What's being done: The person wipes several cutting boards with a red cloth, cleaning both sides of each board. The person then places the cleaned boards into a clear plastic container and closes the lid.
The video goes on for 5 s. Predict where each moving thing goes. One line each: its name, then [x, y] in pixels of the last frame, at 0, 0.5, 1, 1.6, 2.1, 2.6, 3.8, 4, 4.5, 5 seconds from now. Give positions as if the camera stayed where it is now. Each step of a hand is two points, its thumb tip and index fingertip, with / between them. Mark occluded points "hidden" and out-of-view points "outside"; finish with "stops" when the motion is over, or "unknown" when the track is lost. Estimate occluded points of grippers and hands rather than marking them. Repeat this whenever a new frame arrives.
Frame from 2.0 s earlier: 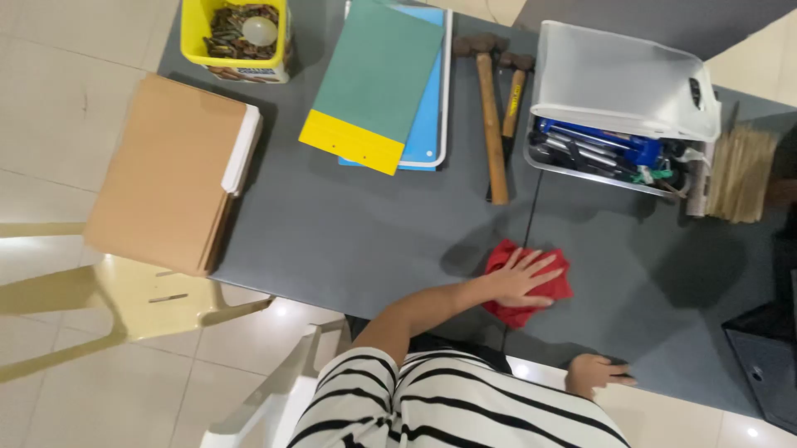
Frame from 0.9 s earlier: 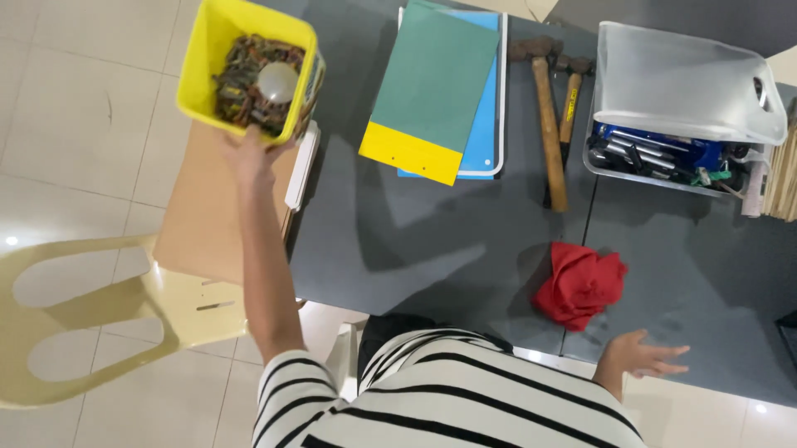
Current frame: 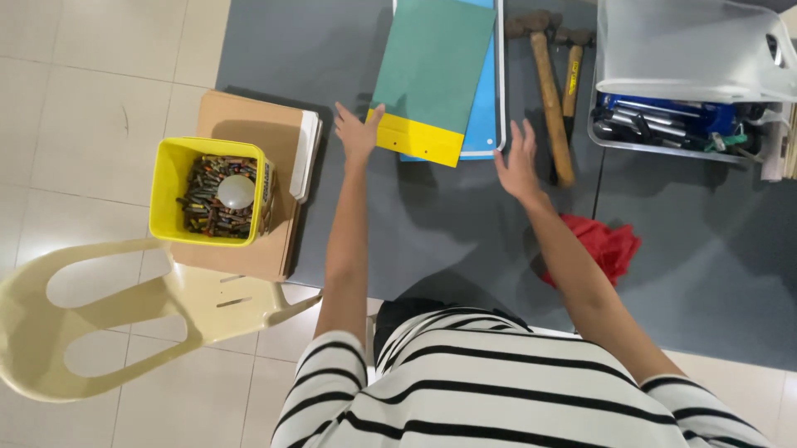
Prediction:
stack of blue boards with white rims: [483, 100] [451, 68] [469, 155] [499, 210] [487, 190] [493, 166] [455, 158] [438, 202] stops
green board with yellow strip: [432, 72] [323, 103] [315, 58] [425, 59] [419, 34] [407, 29] outside [396, 19] [494, 177] [456, 183]
green board with yellow strip: hidden [464, 30] [464, 30] [464, 30] [492, 11] outside hidden hidden hidden hidden
left hand: [380, 107]/[337, 96] [309, 190]/[297, 183] [289, 122]/[269, 109] [384, 107]/[352, 89] [402, 81]/[383, 68] [407, 77]/[379, 65] [378, 15]/[361, 3] [382, 96]/[375, 86] [424, 187]/[413, 164] [398, 169]/[394, 148]
right hand: [497, 152]/[513, 122] [477, 136]/[501, 134] [508, 216]/[517, 196] [527, 283]/[548, 269] [519, 265]/[542, 247] [521, 244]/[543, 229] [482, 227]/[504, 209] [478, 207]/[495, 187] [510, 177]/[527, 168] [507, 170]/[522, 132]

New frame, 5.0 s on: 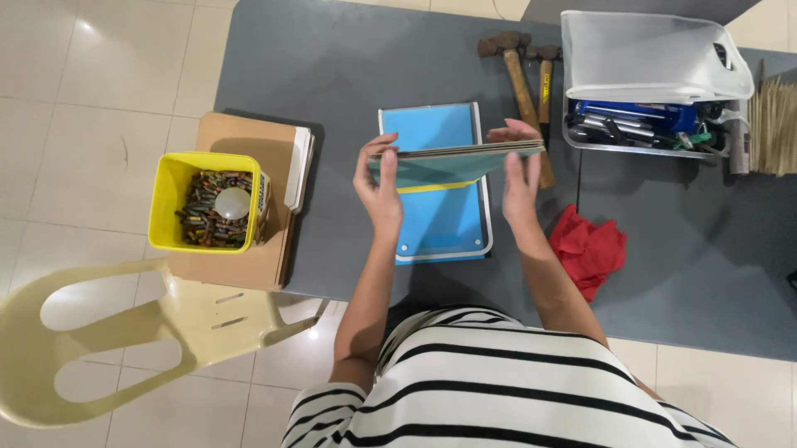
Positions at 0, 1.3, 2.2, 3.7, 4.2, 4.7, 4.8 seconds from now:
green board with yellow strip: [451, 167] [442, 169] [426, 132] [423, 131] [404, 145] [317, 54] [315, 56]
left hand: [398, 158]/[393, 140] [388, 188]/[381, 173] [383, 162]/[385, 162] [379, 176]/[366, 177] [394, 196]/[388, 195] [351, 88]/[337, 87] [343, 86]/[330, 90]
right hand: [497, 156]/[508, 121] [536, 125]/[512, 137] [497, 176]/[489, 176] [463, 197]/[470, 168] [456, 190]/[459, 165] [497, 172]/[515, 151] [504, 211]/[526, 199]

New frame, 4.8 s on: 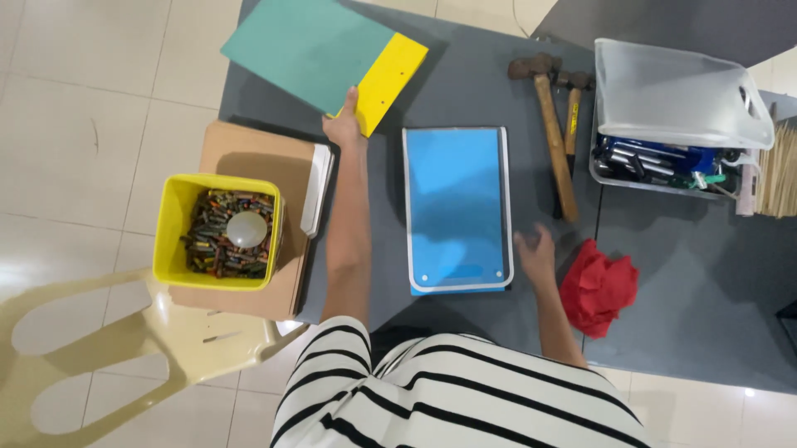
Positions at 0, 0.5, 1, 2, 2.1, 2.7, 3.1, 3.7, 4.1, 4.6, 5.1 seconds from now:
red cloth: [598, 287] [598, 287] [598, 287] [615, 279] [595, 265] [438, 236] [402, 242] [500, 264] [468, 172] [414, 307] [399, 317]
stack of blue boards with white rims: [457, 209] [467, 211] [491, 262] [504, 408] stops
green board with yellow strip: [324, 53] [374, 187] [357, 239] [458, 219] [460, 218] [475, 231] [462, 217] [460, 193] [483, 209] [384, 204] [409, 204]
left hand: [353, 90]/[336, 91] [368, 238]/[357, 231] [344, 290]/[329, 278] [429, 267]/[415, 248] [436, 259]/[421, 245] [435, 236]/[433, 217] [397, 239]/[387, 214] [493, 272]/[505, 244] [464, 178]/[451, 134] [366, 274]/[385, 241] [404, 273]/[392, 244]
right hand: [515, 236]/[537, 223] [486, 260]/[510, 254] [522, 286]/[527, 269] [612, 276]/[629, 269] [596, 264]/[611, 257] [481, 277]/[494, 249] [503, 274]/[513, 277] [547, 275]/[551, 246] [536, 283]/[539, 256] [482, 307]/[453, 307] [530, 272]/[524, 248]

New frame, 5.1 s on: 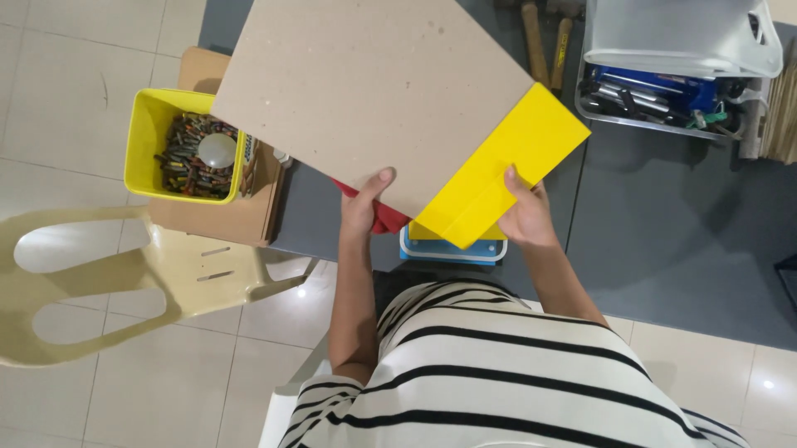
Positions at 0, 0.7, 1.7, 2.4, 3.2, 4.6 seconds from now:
red cloth: [381, 214] [459, 152] [493, 171] [515, 194] [365, 113] [333, 255]
green board with yellow strip: [392, 106] [456, 84] [470, 80] [429, 107] [376, 145] [353, 169]
green board with yellow strip: [423, 231] [423, 231] [423, 231] [423, 231] [423, 231] [493, 165]
left hand: [387, 174]/[379, 155] [473, 195]/[486, 172] [510, 211]/[528, 179] [498, 194]/[550, 198] [357, 136]/[330, 107] [326, 234]/[317, 231]
right hand: [510, 172]/[505, 151] [579, 166]/[522, 114] [600, 156]/[572, 115] [517, 156]/[522, 140] [495, 207]/[484, 191] [516, 195]/[524, 181]

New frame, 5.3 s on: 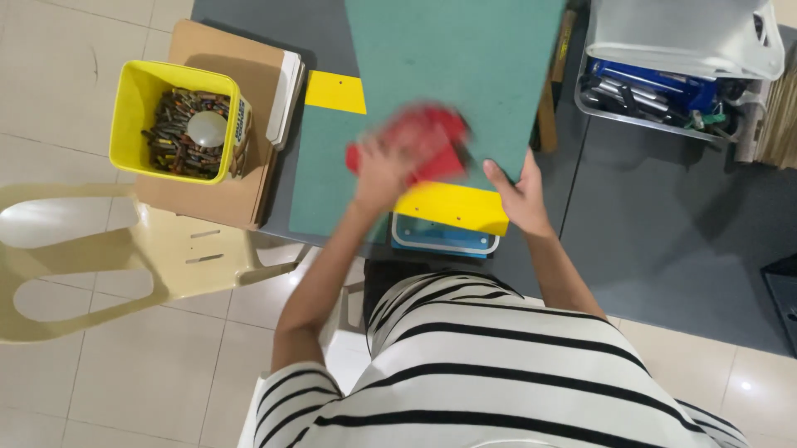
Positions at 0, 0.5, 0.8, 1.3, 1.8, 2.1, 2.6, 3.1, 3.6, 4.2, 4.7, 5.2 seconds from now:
red cloth: [417, 144] [450, 183] [328, 73] [367, 66] [325, 138] [339, 113] [399, 79] [386, 112] [347, 171] [316, 237] [312, 232] [314, 225]
green board with yellow strip: [455, 93] [491, 68] [402, 71] [444, 32] [382, 53] [423, 71] [426, 102] [409, 104] [461, 180] [371, 179] [328, 167] [336, 168]
plain green board with brown back: [430, 216] [430, 216] [430, 216] [430, 216] [430, 216] [430, 216] [430, 216] [430, 216] [430, 216] [430, 216] [430, 216] [455, 143]
left hand: [413, 177]/[435, 142] [455, 200]/[487, 184] [342, 73]/[299, 42] [346, 81]/[351, 56] [350, 103]/[342, 86] [362, 101]/[351, 95] [410, 104]/[380, 60] [407, 127]/[395, 116] [340, 148]/[362, 156] [328, 223]/[322, 215] [318, 221]/[318, 216] [328, 213]/[296, 232]
right hand: [487, 164]/[493, 142] [510, 143]/[521, 121] [460, 165]/[463, 136] [464, 135]/[471, 97] [495, 155]/[565, 120] [506, 137]/[504, 116] [494, 166]/[501, 142] [499, 182]/[509, 149] [512, 162]/[515, 164] [452, 97]/[447, 72] [465, 158]/[507, 128] [493, 159]/[511, 159]

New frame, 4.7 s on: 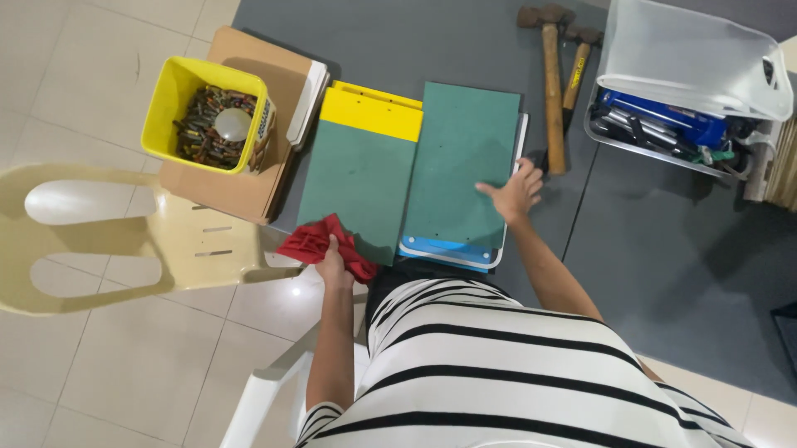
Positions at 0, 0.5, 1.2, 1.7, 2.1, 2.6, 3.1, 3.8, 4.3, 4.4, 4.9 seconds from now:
red cloth: [326, 245] [329, 239] [457, 76] [432, 120] [374, 100] [349, 67] [432, 167] [272, 176] [315, 184] [311, 195] [452, 177]
plain green board with brown back: [463, 165] [474, 167] [486, 121] [477, 94] [438, 81] [452, 122] [560, 76] [344, 167] [367, 170] stops
plain green board: hidden [468, 234] [468, 234] [468, 234] [468, 234] [468, 234] [468, 234] [468, 234] [470, 172] [471, 172] [496, 142]
left hand: [334, 235]/[333, 230] [343, 228]/[311, 245] [439, 97]/[450, 36] [434, 121]/[414, 96] [428, 98]/[409, 82] [378, 86]/[347, 66] [434, 176]/[422, 150] [305, 197]/[289, 175] [327, 202]/[311, 191] [321, 204]/[308, 183] [461, 200]/[449, 169]
right hand: [479, 186]/[521, 160] [506, 189]/[523, 190] [528, 160]/[538, 129] [520, 164]/[532, 135] [468, 182]/[458, 148] [494, 157]/[515, 114] [571, 131]/[603, 95] [492, 186]/[534, 154] [497, 216]/[518, 213] [502, 216]/[518, 215] [522, 194]/[531, 179]

